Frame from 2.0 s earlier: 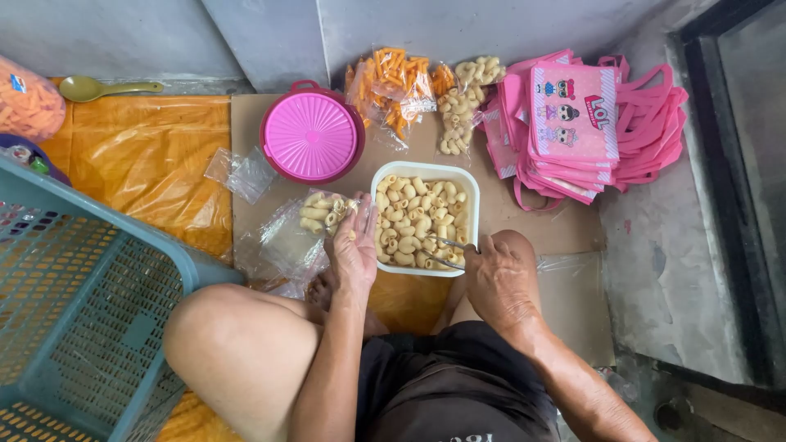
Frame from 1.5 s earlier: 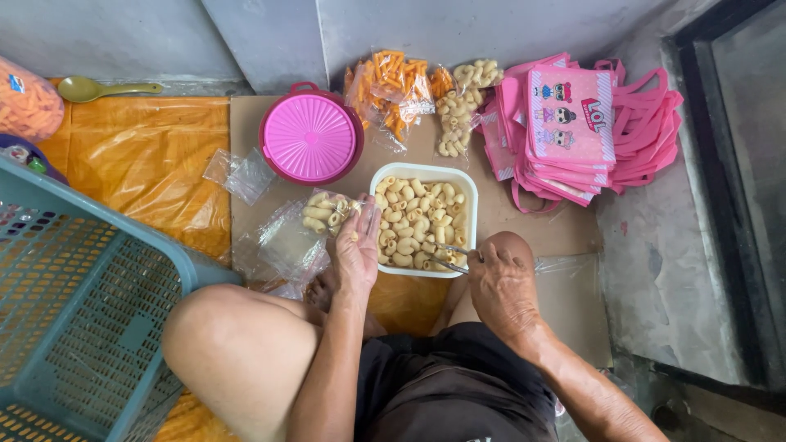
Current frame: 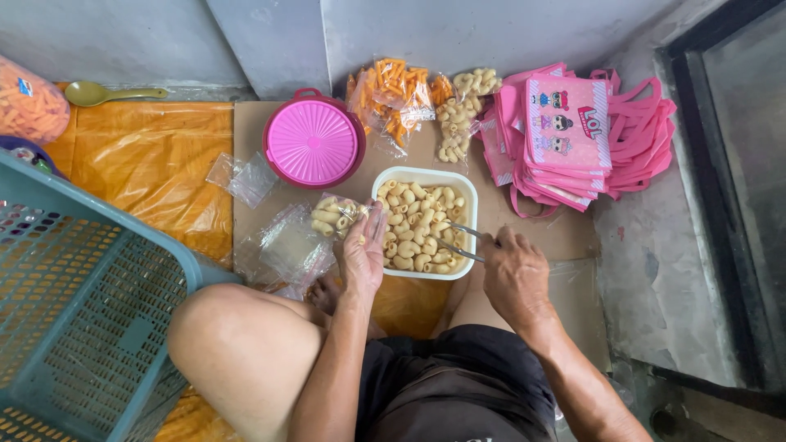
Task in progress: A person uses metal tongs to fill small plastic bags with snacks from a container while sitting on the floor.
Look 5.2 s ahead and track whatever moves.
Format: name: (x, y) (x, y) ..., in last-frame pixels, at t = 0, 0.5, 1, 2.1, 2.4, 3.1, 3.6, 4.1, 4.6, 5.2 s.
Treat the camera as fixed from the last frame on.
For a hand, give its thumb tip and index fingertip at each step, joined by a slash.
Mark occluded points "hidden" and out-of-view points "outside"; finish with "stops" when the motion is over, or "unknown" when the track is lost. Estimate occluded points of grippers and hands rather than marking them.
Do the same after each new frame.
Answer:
metal tongs: (464, 243) (450, 224) (425, 233) (437, 236) (447, 218) stops
small clear plastic bag full of pale snacks: (340, 217) (342, 215) (353, 223) (362, 224) (374, 224) (394, 230) (400, 238) (426, 282) stops
left hand: (365, 216)/(366, 205) (370, 214)/(371, 204) (368, 213)/(371, 208) (369, 219)/(374, 211) (368, 218)/(384, 206) (413, 231)/(399, 218) (404, 241)/(400, 226) (439, 267)/(439, 254) (439, 256)/(423, 249) (433, 254)/(409, 239)
right hand: (492, 262)/(486, 244) (480, 235)/(469, 223) (472, 248)/(456, 241) (431, 270)/(449, 235) (410, 248)/(419, 239) (420, 241)/(427, 232) (436, 242)/(431, 235) (442, 256)/(436, 254) (449, 257)/(453, 244) (452, 252)/(462, 246)

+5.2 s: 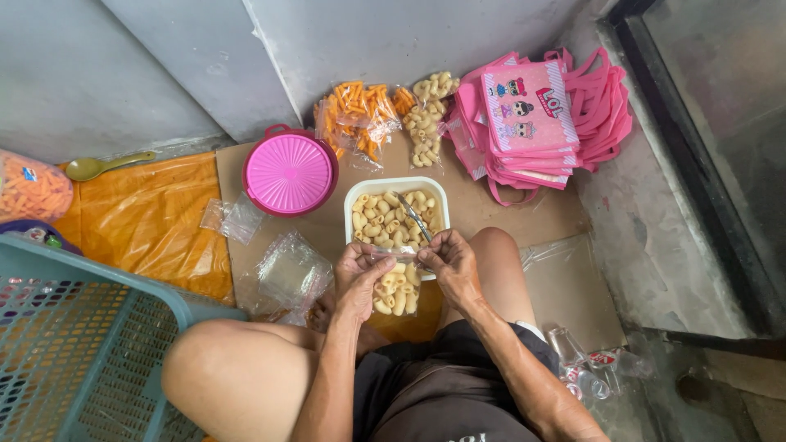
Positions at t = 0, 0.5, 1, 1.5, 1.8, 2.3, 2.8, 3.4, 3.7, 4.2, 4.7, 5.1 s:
left hand: (397, 256)/(374, 247) (394, 258)/(370, 246) (398, 260)/(374, 246) (401, 261)/(377, 248) (403, 263)/(380, 250) (404, 263)/(381, 250) (401, 263)/(378, 248) (399, 264)/(379, 247) (390, 261)/(371, 248) (392, 264)/(376, 257) (388, 268)/(372, 262) (382, 263)/(362, 259)
right hand: (420, 251)/(429, 244) (422, 250)/(430, 245) (418, 251)/(427, 245) (420, 252)/(431, 244) (418, 255)/(430, 243) (410, 261)/(426, 246) (416, 256)/(430, 246) (413, 257)/(428, 250) (421, 251)/(437, 247) (420, 268)/(421, 254) (410, 274)/(410, 273) (420, 257)/(422, 259)

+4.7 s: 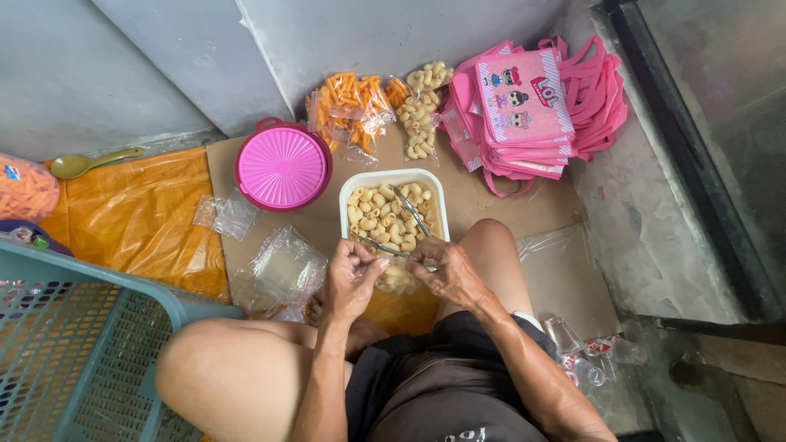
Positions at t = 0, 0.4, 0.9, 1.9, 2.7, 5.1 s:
small clear plastic bag full of pale snacks: (397, 274) (404, 283) (401, 275) (396, 275) (393, 270) (427, 113)
left hand: (386, 261)/(370, 255) (380, 256)/(359, 252) (379, 249)/(359, 250) (397, 260)/(381, 250) (376, 250)/(357, 239) (169, 406)/(195, 431)
right hand: (408, 266)/(408, 265) (417, 249)/(419, 251) (428, 238)/(424, 251) (401, 264)/(402, 258) (418, 246)/(418, 250) (470, 241)/(476, 229)

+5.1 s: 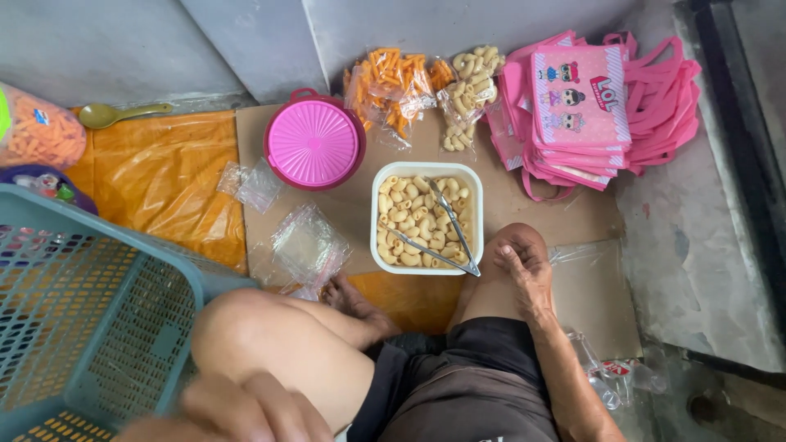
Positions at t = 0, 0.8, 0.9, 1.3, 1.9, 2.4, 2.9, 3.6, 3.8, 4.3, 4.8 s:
small clear plastic bag: hidden hidden hidden (313, 261) (288, 276) (318, 203) (442, 238) (442, 244) (440, 241) (452, 225) (395, 238)
left hand: outside (314, 255)/(299, 246) (324, 261)/(310, 252) (319, 264)/(319, 262) (288, 262)/(279, 260) (329, 186)/(307, 191) (456, 234)/(454, 238) (432, 255)/(431, 244) (446, 266)/(446, 248) (430, 248)/(422, 267) (388, 222)/(392, 211)
right hand: (505, 249)/(512, 236) (485, 239)/(497, 228) (484, 240)/(496, 228) (484, 244)/(495, 230) (491, 244)/(500, 233) (475, 253)/(482, 228) (444, 266)/(454, 235) (457, 253)/(457, 237) (448, 254)/(447, 248) (471, 237)/(470, 232) (449, 260)/(464, 237)

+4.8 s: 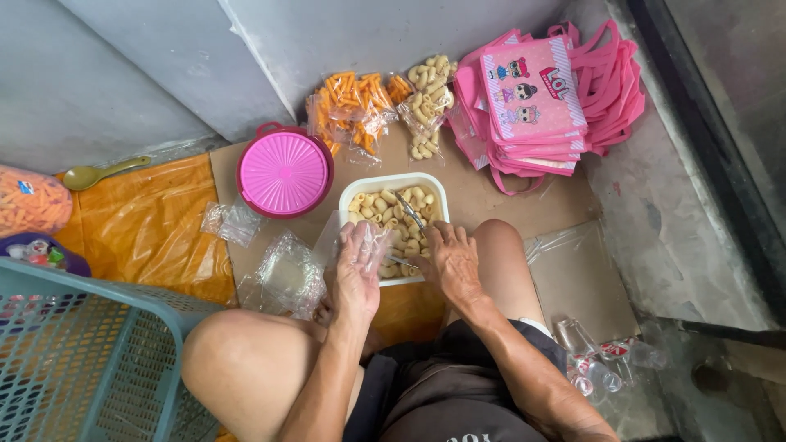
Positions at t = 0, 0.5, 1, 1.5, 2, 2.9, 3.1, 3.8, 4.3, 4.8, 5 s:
metal tongs: (413, 239) (413, 239) (395, 255) (371, 271) (438, 233) (371, 256) (376, 261) (382, 275) (435, 231) (400, 264) (369, 259)
small clear plastic bag: (354, 248) (332, 244) (344, 241) (333, 249) (324, 250) (326, 248) (324, 247) (324, 246) (325, 249) (325, 245) (331, 249)
left hand: (343, 233)/(349, 223) (319, 232)/(320, 223) (371, 236)/(362, 235) (342, 242)/(349, 230) (310, 234)/(319, 234) (337, 229)/(345, 234) (325, 227)/(332, 234) (333, 230)/(336, 235) (321, 230)/(330, 235) (323, 227)/(335, 230) (342, 231)/(348, 236)
right hand: (416, 261)/(427, 237) (431, 261)/(438, 240) (408, 279)/(412, 256) (387, 295)/(385, 274) (465, 250)/(464, 241) (402, 274)/(396, 258) (406, 290)/(399, 264) (396, 295)/(395, 273) (465, 253)/(464, 240) (425, 288)/(422, 267) (391, 289)/(389, 265)

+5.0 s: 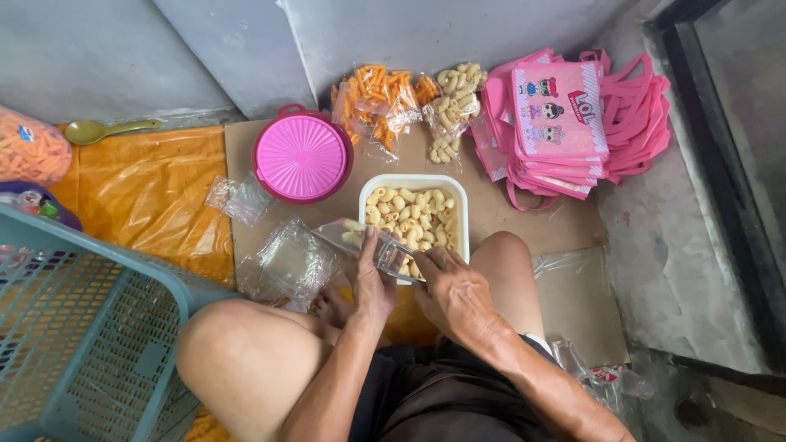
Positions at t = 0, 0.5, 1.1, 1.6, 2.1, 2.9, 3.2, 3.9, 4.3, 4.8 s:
metal tongs: (393, 255) (435, 258) (439, 267) (408, 259) (397, 260) (439, 262) (403, 266) (446, 257) (437, 251) (445, 259)
small clear plastic bag: (354, 241) (340, 238) (339, 237) (345, 240) (346, 238) (335, 237) (350, 238) (343, 238) stops
left hand: (369, 223)/(371, 229) (348, 220)/(354, 227) (342, 218)/(352, 225) (340, 225)/(352, 229) (359, 226)/(366, 226) (338, 223)/(344, 223) (363, 228)/(372, 230) (351, 227)/(357, 228) stops
right hand: (413, 288)/(414, 264) (470, 273)/(457, 259) (466, 284)/(462, 268) (431, 293)/(428, 264) (415, 284)/(412, 258) (455, 284)/(456, 271) (423, 290)/(422, 269) (457, 281)/(467, 258) (446, 267)/(462, 264) (469, 275)/(470, 264)

